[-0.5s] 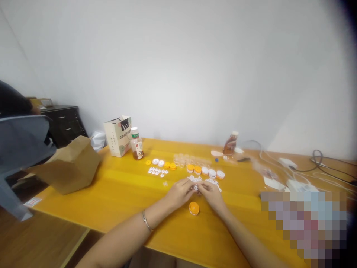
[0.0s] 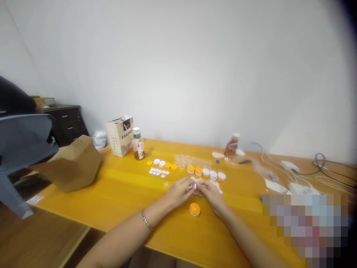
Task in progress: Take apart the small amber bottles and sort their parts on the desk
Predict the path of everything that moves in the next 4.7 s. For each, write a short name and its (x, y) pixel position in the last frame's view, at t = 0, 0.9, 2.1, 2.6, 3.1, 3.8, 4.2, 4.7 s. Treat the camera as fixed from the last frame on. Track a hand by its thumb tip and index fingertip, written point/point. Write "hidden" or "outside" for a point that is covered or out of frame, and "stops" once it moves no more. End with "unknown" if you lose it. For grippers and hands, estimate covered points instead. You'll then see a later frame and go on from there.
left hand: (195, 188)/(198, 185) (195, 189)/(198, 183) (192, 187)/(194, 184) (192, 184)/(192, 190) (191, 185)/(190, 193) (190, 183)/(191, 190) stops
right hand: (196, 184)/(196, 187) (202, 178)/(202, 181) (195, 186)/(193, 182) (197, 186)/(193, 185) (198, 184)/(195, 186) (195, 184)/(193, 184) (195, 183)/(196, 186) (198, 182)/(200, 185)

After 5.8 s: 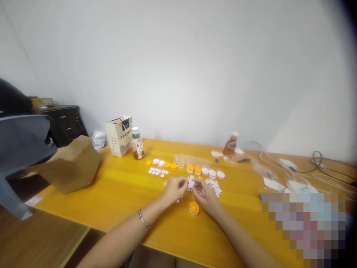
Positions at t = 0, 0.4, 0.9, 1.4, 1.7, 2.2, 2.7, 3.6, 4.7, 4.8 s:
orange round cap: (194, 207) (194, 207) (194, 207) (194, 207) (193, 206) (232, 181) (229, 180) stops
left hand: (188, 182)/(188, 188) (189, 181)/(190, 185) (195, 220)/(197, 200) (192, 216)/(194, 205) (192, 216)/(194, 205) (191, 215)/(192, 204) (192, 214)/(193, 204) (194, 210)/(192, 206) (188, 206)/(190, 205) (189, 204)/(191, 204)
right hand: (194, 189)/(192, 181) (206, 179)/(204, 177) (218, 185)/(216, 184) (210, 185)/(211, 183) (196, 213)/(194, 206) (228, 181)/(232, 180) (225, 180)/(230, 180) (195, 215)/(196, 205) (194, 211)/(197, 204) (194, 211)/(196, 203)

